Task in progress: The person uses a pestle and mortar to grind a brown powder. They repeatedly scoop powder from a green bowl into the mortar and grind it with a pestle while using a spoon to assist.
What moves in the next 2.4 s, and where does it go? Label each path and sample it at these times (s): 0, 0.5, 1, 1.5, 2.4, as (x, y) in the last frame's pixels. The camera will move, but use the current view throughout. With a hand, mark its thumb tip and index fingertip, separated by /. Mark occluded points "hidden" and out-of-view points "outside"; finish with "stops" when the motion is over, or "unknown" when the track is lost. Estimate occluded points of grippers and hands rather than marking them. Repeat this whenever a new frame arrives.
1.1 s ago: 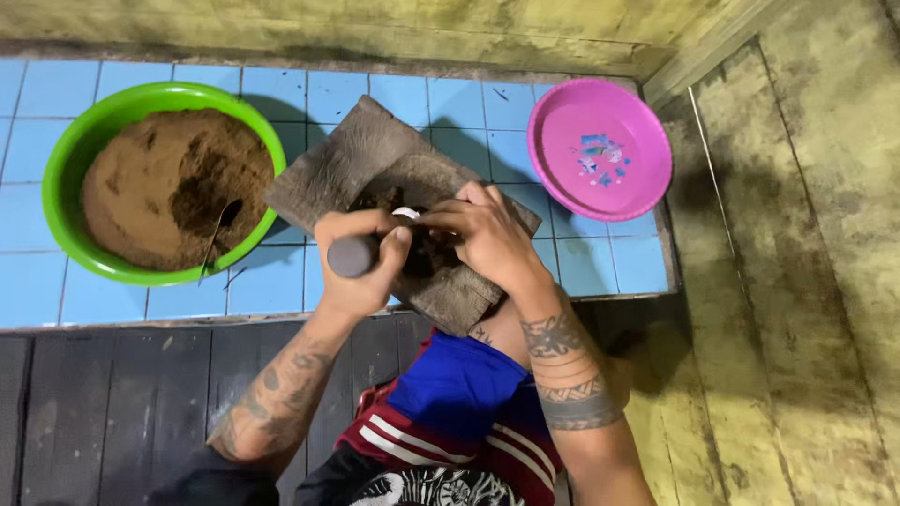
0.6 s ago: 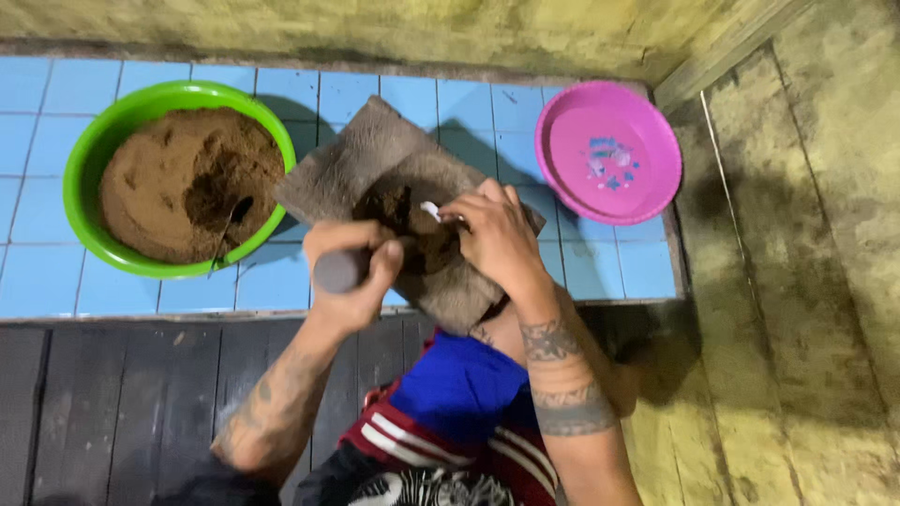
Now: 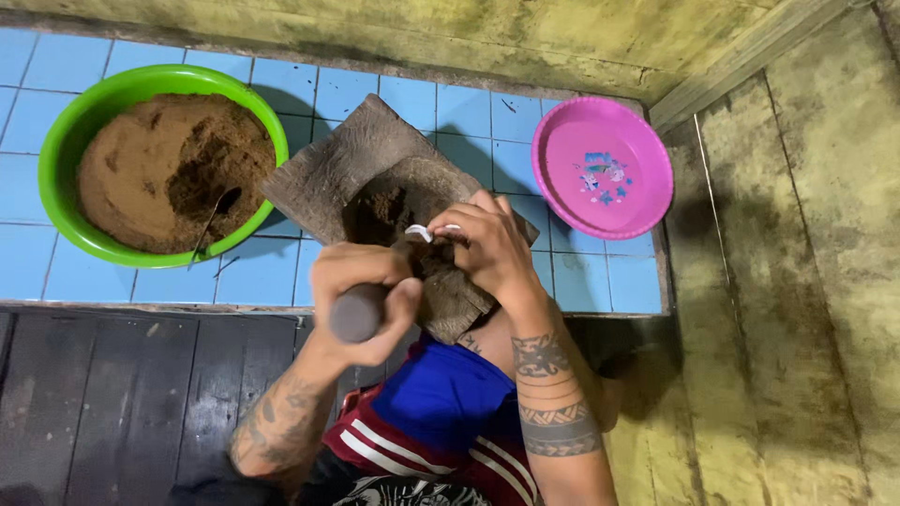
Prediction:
dark wooden pestle: (374, 287) (358, 276) (390, 279) (398, 289) (360, 272)
small white plastic spoon: (430, 232) (427, 227) (428, 204) stops
left hand: (415, 271)/(394, 315) (386, 256)/(371, 290) (432, 278)/(403, 290) (440, 287)/(422, 313) (393, 259)/(375, 286)
right hand: (449, 237)/(432, 235) (450, 231)/(429, 231) (436, 215)/(428, 206) stops

